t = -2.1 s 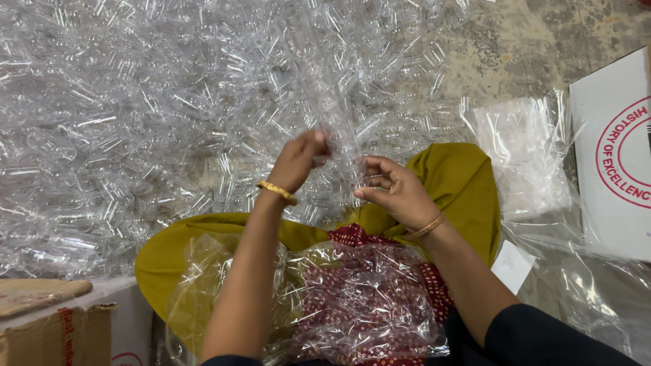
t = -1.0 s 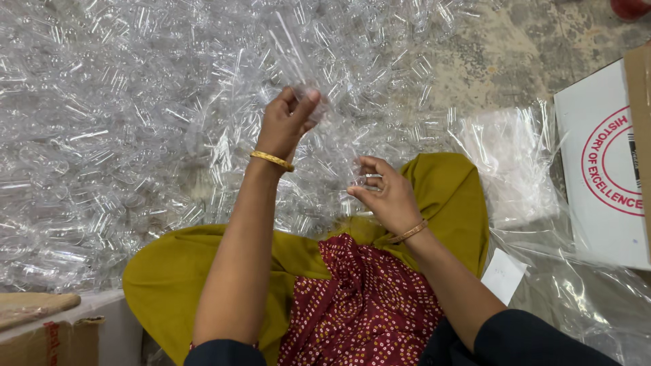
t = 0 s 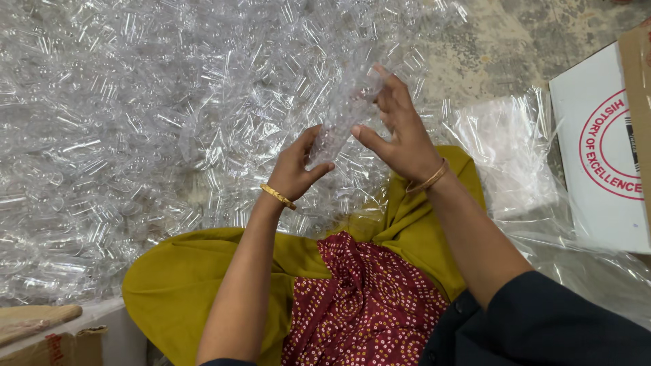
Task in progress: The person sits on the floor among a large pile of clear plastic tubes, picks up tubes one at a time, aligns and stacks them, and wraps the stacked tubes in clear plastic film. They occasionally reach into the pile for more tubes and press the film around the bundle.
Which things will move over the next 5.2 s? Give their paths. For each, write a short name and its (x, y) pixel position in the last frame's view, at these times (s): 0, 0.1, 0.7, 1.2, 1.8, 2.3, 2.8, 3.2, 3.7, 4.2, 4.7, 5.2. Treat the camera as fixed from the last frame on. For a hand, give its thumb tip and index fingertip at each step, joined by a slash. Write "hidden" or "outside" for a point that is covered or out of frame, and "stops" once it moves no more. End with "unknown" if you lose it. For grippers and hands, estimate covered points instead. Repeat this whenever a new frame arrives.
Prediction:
stack of clear plastic tubes: (346, 110) (337, 94) (306, 59) (310, 62) (286, 49) (334, 74) (404, 66) (431, 117) (433, 163) (330, 189) (371, 242) (374, 203)
clear plastic bag: (305, 163) (305, 163) (305, 163) (305, 163) (305, 163) (305, 163) (305, 163) (308, 146) (334, 163) (401, 177) (449, 248) (427, 206)
left hand: (333, 167)/(322, 128) (333, 161)/(321, 125) (339, 130)/(325, 101) (342, 137)/(329, 108) (332, 122)/(314, 90) (365, 133)/(357, 100) (387, 133)/(374, 110) (365, 156)/(374, 156) (369, 132)/(384, 124) (554, 241)/(566, 234) (476, 235)/(479, 229) (311, 169)/(321, 153)
right hand: (355, 137)/(368, 84) (345, 149)/(356, 96) (608, 102)/(627, 87) (398, 141)/(409, 129) (384, 151)/(399, 132) (385, 154)/(365, 144) (416, 156)/(419, 122) (475, 175)/(484, 145) (483, 195)/(484, 166) (390, 238)/(387, 204) (460, 294)/(440, 275) (521, 165)/(501, 127)

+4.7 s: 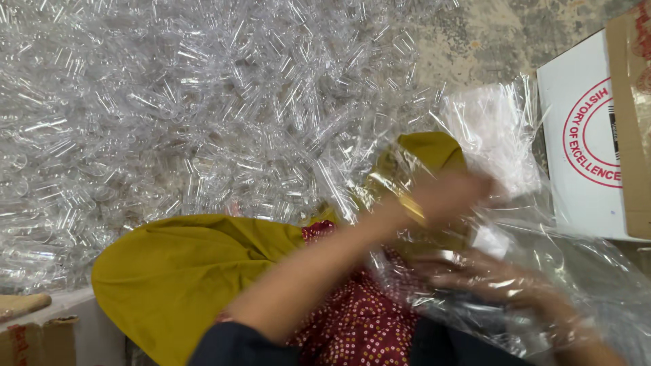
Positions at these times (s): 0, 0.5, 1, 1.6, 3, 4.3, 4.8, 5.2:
stack of clear plastic tubes: (356, 229) (359, 189) (349, 231) (339, 220) stops
clear plastic bag: (432, 234) (411, 191) (399, 226) (394, 202) stops
stack of clear plastic tubes: hidden hidden (245, 151) (275, 147) (258, 147) (275, 158) (316, 90) (255, 76)
left hand: (460, 221)/(463, 215) (295, 154)/(306, 138) (239, 147)/(232, 124) (268, 163)/(252, 134) (188, 120)/(204, 103) (211, 124)/(209, 114) (294, 170)/(282, 135) (287, 147)/(271, 123)
right hand: (442, 279)/(424, 261) (505, 148)/(486, 110) (343, 220)/(337, 201) (312, 84)/(328, 38) (295, 202)/(291, 180) (322, 213)/(321, 187) (301, 135)/(300, 101) (308, 168)/(303, 163)

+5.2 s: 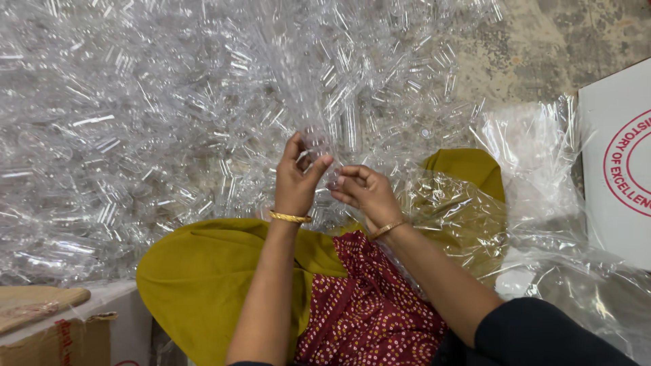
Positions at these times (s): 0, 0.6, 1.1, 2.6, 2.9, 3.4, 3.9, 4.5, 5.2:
clear plastic bag: (446, 224) (446, 224) (437, 231) (470, 225) (421, 200) stops
stack of clear plastic tubes: (293, 81) (297, 87) (562, 176) (383, 212) stops
stack of clear plastic tubes: hidden hidden hidden hidden hidden (264, 126) (288, 127) (267, 120) (303, 131)
left hand: (329, 159)/(312, 133) (335, 165)/(320, 140) (524, 303)/(519, 275) (422, 176)/(420, 159) (306, 151)/(300, 129) (264, 130)/(244, 103) (290, 133)/(272, 99) (265, 128)/(254, 99) (305, 137)/(264, 99)
right hand: (344, 179)/(339, 173) (352, 177)/(363, 138) (552, 260)/(571, 220) (568, 268)/(553, 247) (513, 156)/(514, 133) (339, 112)/(323, 92) (321, 138)/(318, 128) (362, 139)/(351, 120) (337, 148)/(332, 152)

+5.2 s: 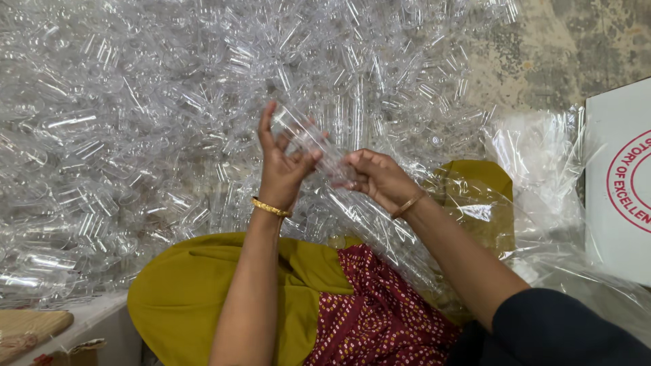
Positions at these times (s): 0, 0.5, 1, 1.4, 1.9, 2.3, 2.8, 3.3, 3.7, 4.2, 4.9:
stack of clear plastic tubes: (313, 142) (313, 145) (316, 141) (308, 143) (350, 131) (352, 140) (317, 147) (318, 150) (311, 147) (315, 153) (358, 130)
left hand: (317, 152)/(271, 106) (320, 157)/(270, 101) (311, 160)/(262, 97) (295, 139)/(265, 102) (336, 172)/(321, 115) (343, 187)/(328, 123) (320, 151)/(277, 95) (325, 151)/(275, 100) (302, 140)/(269, 107) (291, 137)/(270, 112) (341, 179)/(334, 128)
right hand: (349, 161)/(342, 163) (346, 161)/(347, 166) (349, 168)/(342, 142) (342, 189)/(336, 143) (371, 107)/(372, 78) (364, 114)/(368, 89) (342, 184)/(338, 182) (346, 181)/(344, 183) (329, 190)/(336, 140) (342, 199)/(343, 156) (363, 118)/(390, 82)

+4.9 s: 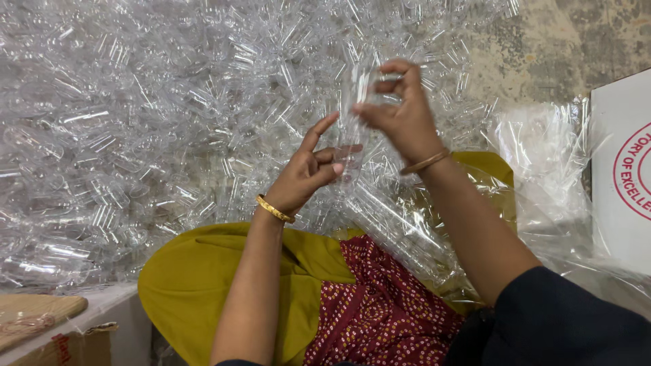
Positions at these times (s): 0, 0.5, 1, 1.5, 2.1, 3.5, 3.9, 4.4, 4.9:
stack of clear plastic tubes: (356, 120) (342, 131) (336, 138) (322, 136) (294, 143) (355, 114) (375, 108) (368, 116) (389, 106)
left hand: (340, 167)/(334, 119) (318, 156)/(321, 139) (310, 177)/(311, 176) (296, 159)/(295, 166) (301, 158)/(293, 128) (291, 173)/(280, 133) (291, 167)/(276, 129) (333, 146)/(306, 119) (309, 154)/(288, 126)
right hand: (360, 107)/(387, 72) (338, 157)/(370, 89) (325, 163)/(369, 105) (311, 158)/(358, 111) (353, 136)/(362, 95) (379, 119)/(382, 85) (382, 124)/(384, 86) (373, 143)/(373, 107) (396, 131)/(385, 96)

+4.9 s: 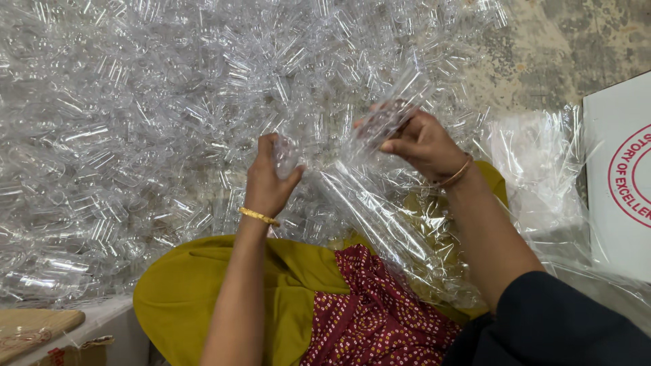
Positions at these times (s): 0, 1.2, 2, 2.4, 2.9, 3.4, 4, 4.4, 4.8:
stack of clear plastic tubes: (378, 122) (330, 89) (350, 98) (349, 99) (341, 107) (336, 127) (347, 135) (366, 137) (367, 163)
left hand: (303, 168)/(281, 141) (335, 159)/(316, 135) (336, 173)/(344, 171) (347, 191)/(349, 191) (321, 156)/(315, 149) (333, 149)/(336, 128) (336, 152)/(346, 130) (355, 152)/(346, 127) (345, 127)/(335, 88)
right hand: (384, 147)/(373, 113) (378, 159)/(377, 137) (352, 186)/(364, 155) (355, 188)/(369, 157) (357, 199)/(371, 166) (366, 213)/(371, 184) (376, 222)/(379, 191) (386, 224)/(386, 195) (393, 235)/(391, 202)

